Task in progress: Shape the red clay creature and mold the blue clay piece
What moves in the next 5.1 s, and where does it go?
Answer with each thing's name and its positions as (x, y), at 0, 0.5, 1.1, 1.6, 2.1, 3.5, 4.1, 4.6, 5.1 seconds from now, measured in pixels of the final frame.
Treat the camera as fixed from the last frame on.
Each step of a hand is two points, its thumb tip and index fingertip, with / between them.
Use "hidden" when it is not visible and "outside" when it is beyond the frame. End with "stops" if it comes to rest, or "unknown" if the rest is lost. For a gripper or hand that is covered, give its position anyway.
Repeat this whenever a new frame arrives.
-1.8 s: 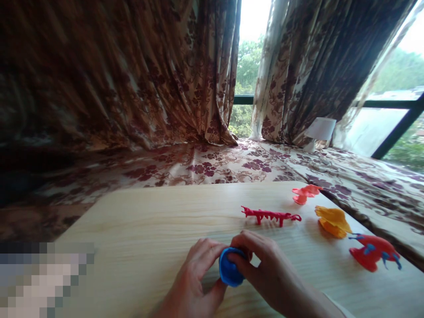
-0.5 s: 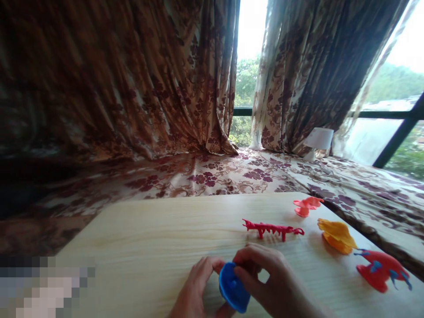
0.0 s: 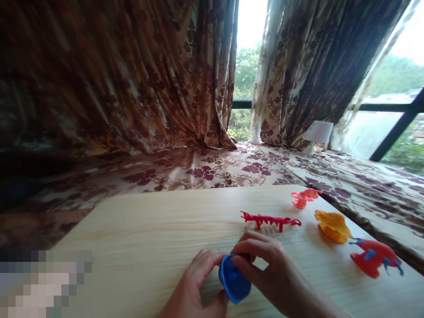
blue clay mushroom-shaped piece: (235, 278) (234, 280) (233, 277) (227, 264) (222, 257) (223, 266) (224, 273) stops
left hand: (221, 293)/(235, 262) (222, 293)/(230, 255) (224, 286)/(230, 264) (226, 276)/(228, 249) (215, 284)/(215, 244) (217, 287)/(223, 249) (228, 287)/(228, 258) (229, 290)/(228, 255) (228, 288)/(229, 259)
right hand: (231, 259)/(230, 266) (232, 263)/(226, 265) (231, 262)/(233, 267) (250, 252)/(238, 242) (236, 268)/(230, 273) (236, 268)/(227, 270) unknown

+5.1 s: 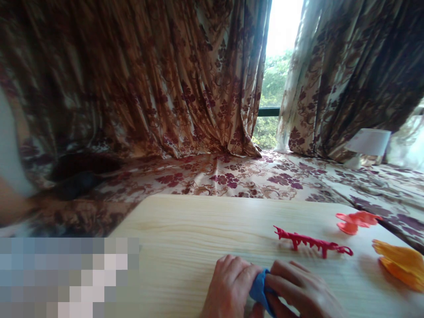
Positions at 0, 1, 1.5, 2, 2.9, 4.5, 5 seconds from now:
blue clay mushroom-shaped piece: (262, 290) (261, 289) (263, 288) (261, 283) (261, 288) (269, 294) (273, 300)
left hand: (265, 306)/(265, 275) (257, 307)/(261, 277) (249, 302)/(261, 275) (249, 292)/(259, 272) (251, 295)/(258, 279) unknown
right hand: (266, 290)/(268, 300) (268, 287)/(272, 302) (269, 285)/(273, 299) (273, 285)/(266, 282) (269, 286)/(268, 297) (268, 298)/(263, 296) (286, 283)/(277, 270)

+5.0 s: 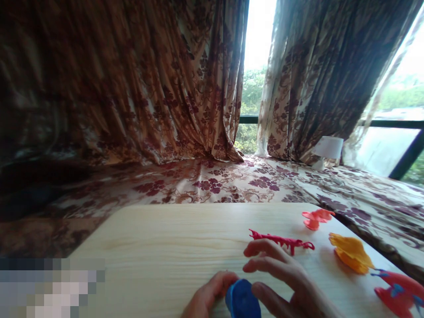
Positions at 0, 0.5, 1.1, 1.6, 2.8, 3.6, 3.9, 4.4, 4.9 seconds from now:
blue clay mushroom-shaped piece: (243, 309) (247, 315) (244, 308) (244, 313) (234, 284) (235, 284) (235, 285) (237, 288) (237, 288)
right hand: (252, 289)/(245, 277) (246, 301)/(241, 302) (243, 292)/(241, 295) (242, 295)/(246, 303) (250, 293)/(236, 294) (244, 297)/(239, 299) (246, 295)/(237, 296) (250, 292)/(240, 299) (252, 275)/(248, 276)

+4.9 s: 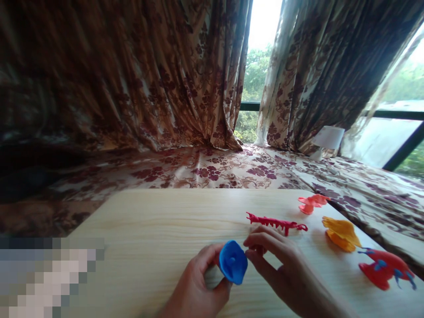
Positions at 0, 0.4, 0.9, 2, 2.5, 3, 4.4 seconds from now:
blue clay mushroom-shaped piece: (233, 262) (236, 269) (240, 275) (244, 285) (240, 277) stops
left hand: (226, 277)/(238, 255) (224, 279)/(236, 260) (228, 290)/(242, 264) (238, 303)/(249, 263) (235, 295)/(241, 259) (232, 291)/(241, 264) (235, 292)/(245, 262)
right hand: (248, 251)/(245, 252) (242, 257)/(245, 271) (246, 251)/(250, 270) (246, 255)/(244, 274) (236, 252)/(240, 264) (237, 253)/(239, 264) (242, 248)/(244, 265)

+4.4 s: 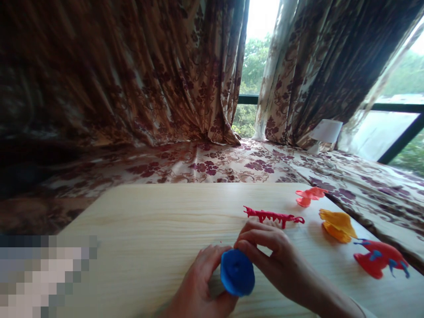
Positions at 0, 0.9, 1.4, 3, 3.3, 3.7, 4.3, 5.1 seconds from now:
blue clay mushroom-shaped piece: (237, 272) (241, 282) (242, 284) (240, 277) (237, 278) (241, 284) (242, 286) (234, 275)
left hand: (232, 286)/(242, 256) (237, 300)/(246, 282) (236, 303)/(245, 285) unknown
right hand: (238, 242)/(240, 259) (237, 254)/(239, 271) (236, 256)/(240, 272) (234, 260)/(240, 264) (236, 254)/(240, 266) (237, 252)/(241, 267) (235, 258)/(237, 268) (239, 248)/(243, 258)

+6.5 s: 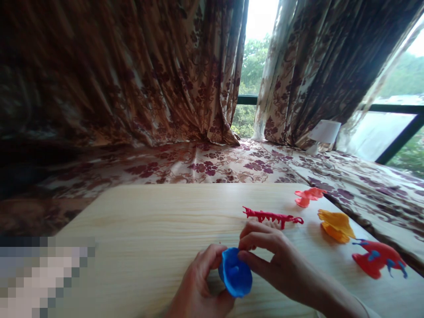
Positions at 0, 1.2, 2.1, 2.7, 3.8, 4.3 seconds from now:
blue clay mushroom-shaped piece: (236, 272) (245, 278) (244, 277) (241, 277) (237, 271) (236, 270)
right hand: (239, 254)/(243, 261) (242, 250)/(242, 261) (242, 250)/(243, 262) (241, 249)/(242, 260) (238, 274)/(231, 276) (237, 269)/(232, 275)

